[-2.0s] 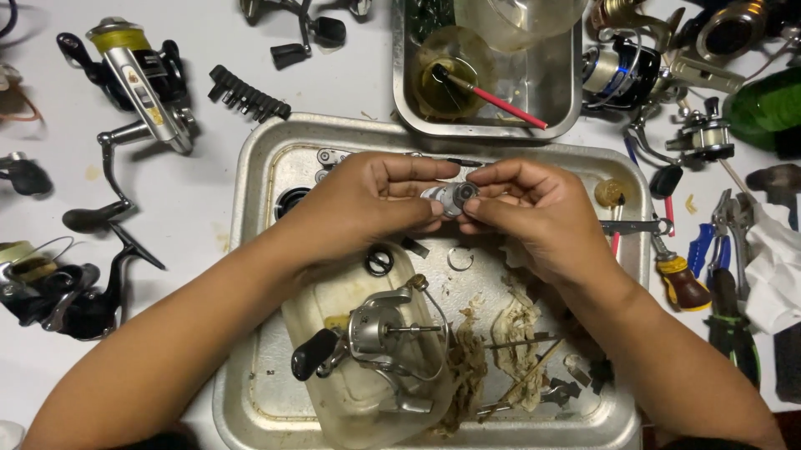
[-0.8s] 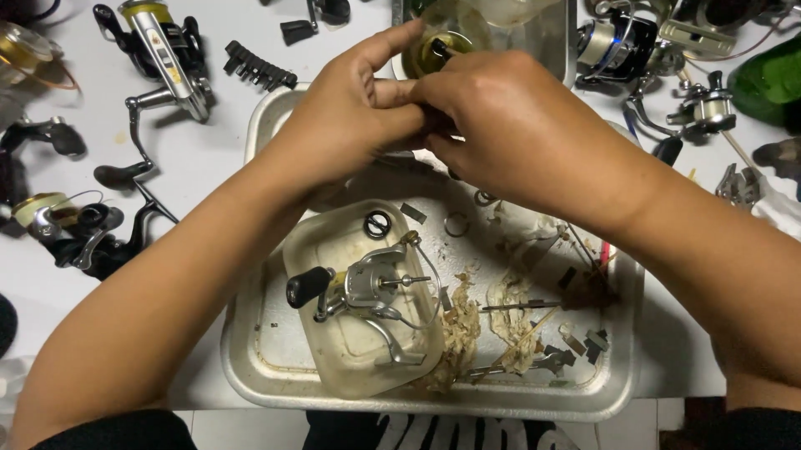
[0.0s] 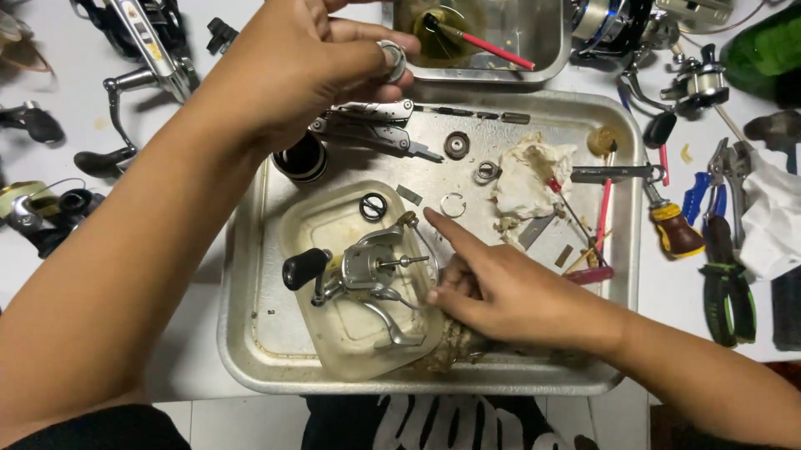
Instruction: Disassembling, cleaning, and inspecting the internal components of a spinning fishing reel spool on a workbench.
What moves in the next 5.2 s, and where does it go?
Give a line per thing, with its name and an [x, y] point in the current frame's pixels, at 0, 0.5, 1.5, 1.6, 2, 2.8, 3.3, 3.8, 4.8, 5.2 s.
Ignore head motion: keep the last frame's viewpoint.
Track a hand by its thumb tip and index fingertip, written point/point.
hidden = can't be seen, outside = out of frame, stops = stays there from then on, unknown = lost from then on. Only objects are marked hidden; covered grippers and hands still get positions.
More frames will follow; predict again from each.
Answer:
round silver metal cap: [389, 60] [342, 77] [320, 75] [318, 76] [281, 77] [384, 117] [389, 105] [395, 133] [399, 140] [400, 142]
translucent plastic tub: [362, 280] [362, 285] [312, 276] stops
silver spinning reel body with black handle knob: [365, 265] [368, 264] [323, 265] stops
silver folding multitool: [373, 127] [373, 127] [332, 126] [350, 123] [431, 105] [707, 179] [707, 184] stops
left hand: [389, 61]/outside [344, 84]/[335, 13] [310, 71]/[316, 9] [314, 70]/[321, 7] [280, 70]/[279, 1] [386, 109]/[419, 86] [390, 102]/[417, 69] [394, 130]/[420, 98] [377, 138]/[415, 84] [347, 94]/[373, 32]
right hand: [429, 305]/[421, 217] [424, 283]/[408, 219] [369, 143]/[354, 118] [357, 136]/[347, 127] [431, 133]/[443, 95] [690, 201]/[720, 196] [570, 159]/[580, 140] [417, 146]/[415, 98] [398, 149]/[386, 126] [398, 153]/[396, 139]

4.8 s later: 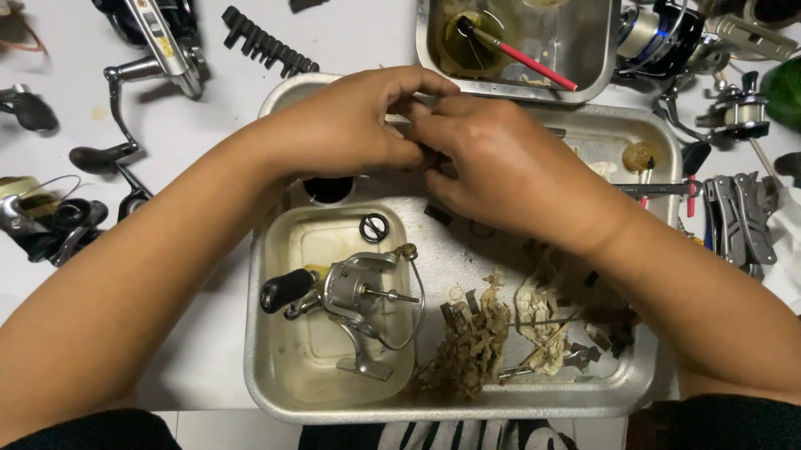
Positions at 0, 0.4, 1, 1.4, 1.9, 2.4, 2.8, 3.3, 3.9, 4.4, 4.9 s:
left hand: [415, 159]/[458, 100] [395, 118]/[429, 49] [276, 176]/[294, 155] [262, 195]/[276, 176] [253, 182]/[266, 161] [272, 185]/[249, 136] [269, 182]/[261, 145] [324, 158]/[327, 113] [429, 149]/[446, 128] [423, 155]/[451, 138] [420, 167]/[447, 138]
right hand: [438, 172]/[426, 147] [433, 173]/[432, 157] [427, 167]/[408, 157] [425, 174]/[408, 148] [454, 162]/[451, 131] [675, 300]/[681, 291] [689, 321]/[699, 303] [697, 272]/[706, 258] [506, 166]/[504, 133] [494, 184]/[495, 138] [470, 173]/[475, 138]

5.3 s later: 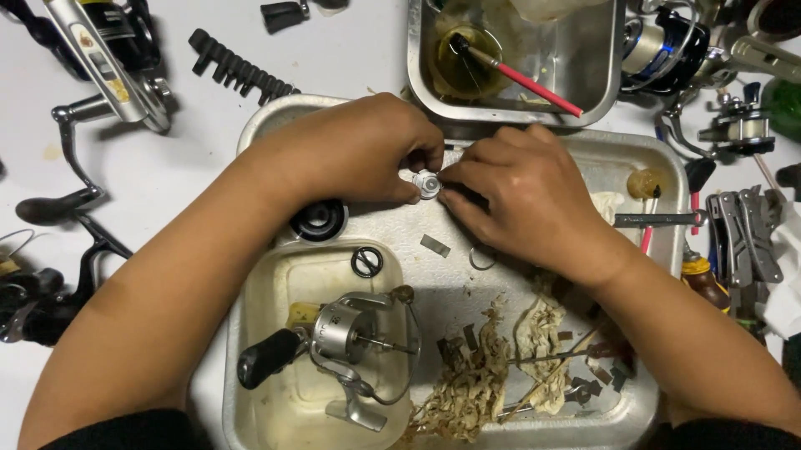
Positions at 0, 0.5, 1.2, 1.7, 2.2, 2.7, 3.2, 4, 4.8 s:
small metal bearing: [429, 185] [430, 186] [475, 161] [479, 157] [476, 154] [482, 155] [477, 159] [467, 138] [453, 23]
left hand: [411, 192]/[423, 176] [413, 193]/[427, 175] [465, 176]/[489, 145] [476, 164]/[478, 159] [473, 162]/[477, 161] [476, 169]/[495, 139] [472, 175]/[495, 144] [467, 159]/[483, 127] [458, 43]/[450, 4]
right hand: [441, 190]/[447, 178] [443, 188]/[451, 178] [490, 171]/[502, 160] [490, 169]/[495, 158] [492, 164]/[488, 152] [502, 170]/[508, 166] [499, 175]/[502, 161] [489, 162]/[492, 140] [544, 108]/[542, 114]

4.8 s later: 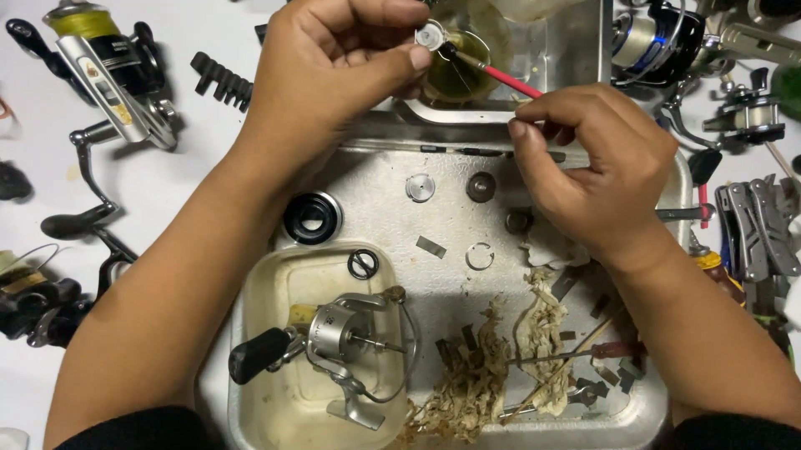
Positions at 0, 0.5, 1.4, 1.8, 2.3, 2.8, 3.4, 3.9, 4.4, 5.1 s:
small metal bearing: [429, 36] [455, 108] [449, 163] [450, 166] [449, 165] [450, 166] [455, 162] [455, 160] [453, 163] [447, 166]
left hand: [431, 56]/[421, 19] [453, 131]/[453, 94] [442, 175]/[453, 155] [443, 180]/[452, 160] [443, 177]/[456, 156] [443, 181]/[456, 160] [442, 179]/[454, 152] [443, 178]/[461, 147] [438, 177]/[453, 147] [439, 181]/[453, 156]
right hand: [523, 113]/[522, 118] [545, 95]/[542, 96] [565, 97]/[562, 82] [493, 159]/[498, 142] [458, 173]/[461, 166] [458, 181]/[459, 175] [464, 172]/[478, 158] [456, 173]/[469, 165] [451, 176]/[459, 160] [449, 184]/[459, 168]

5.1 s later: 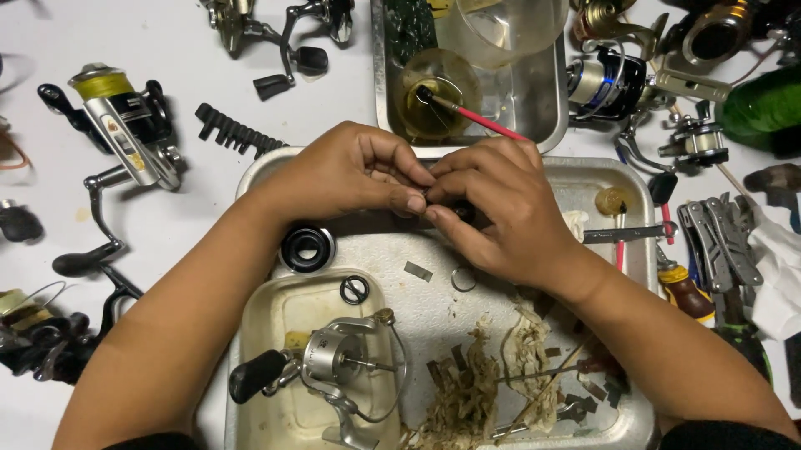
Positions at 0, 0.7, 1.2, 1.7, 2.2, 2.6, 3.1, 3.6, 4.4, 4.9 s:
small metal bearing: [424, 194] [429, 182] [432, 181] [430, 178] [431, 179] [432, 181] [434, 182] [432, 177] [429, 175] [415, 172]
left hand: [418, 207]/[430, 185] [419, 198]/[430, 172] [425, 197]/[434, 172] [422, 193]/[433, 168] [421, 192]/[436, 169] [418, 193]/[439, 168] [418, 196]/[437, 172] [422, 193]/[432, 166] [418, 193]/[428, 167] [410, 191]/[417, 158]
right hand: [425, 210]/[434, 196] [426, 194]/[432, 177] [430, 196]/[437, 179] [430, 193]/[438, 177] [438, 190]/[442, 175] [443, 186]/[450, 170] [445, 186]/[447, 176] [436, 189]/[433, 179] [503, 147]/[502, 141] [590, 273]/[601, 284]

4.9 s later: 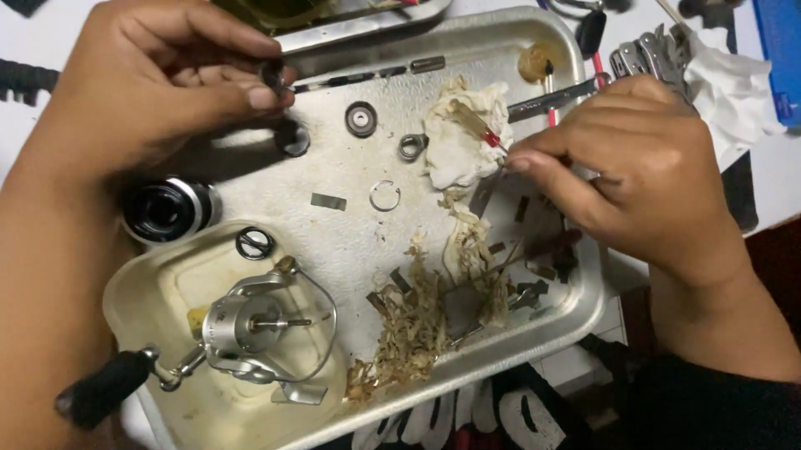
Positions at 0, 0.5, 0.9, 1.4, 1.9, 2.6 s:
thin wooden skewer: [511, 256] [511, 256] [511, 256] [511, 256] [527, 227] [703, 210]
left hand: [273, 104]/[269, 54] [263, 103]/[259, 65] [270, 104]/[260, 63] [263, 108]/[258, 63] [264, 107]/[262, 65] [262, 112]/[265, 72]
right hand: [515, 158]/[529, 167] [599, 215]/[559, 206] [557, 230]/[555, 231] [523, 268]/[508, 265] [541, 221]/[536, 215] [613, 217]/[616, 202]

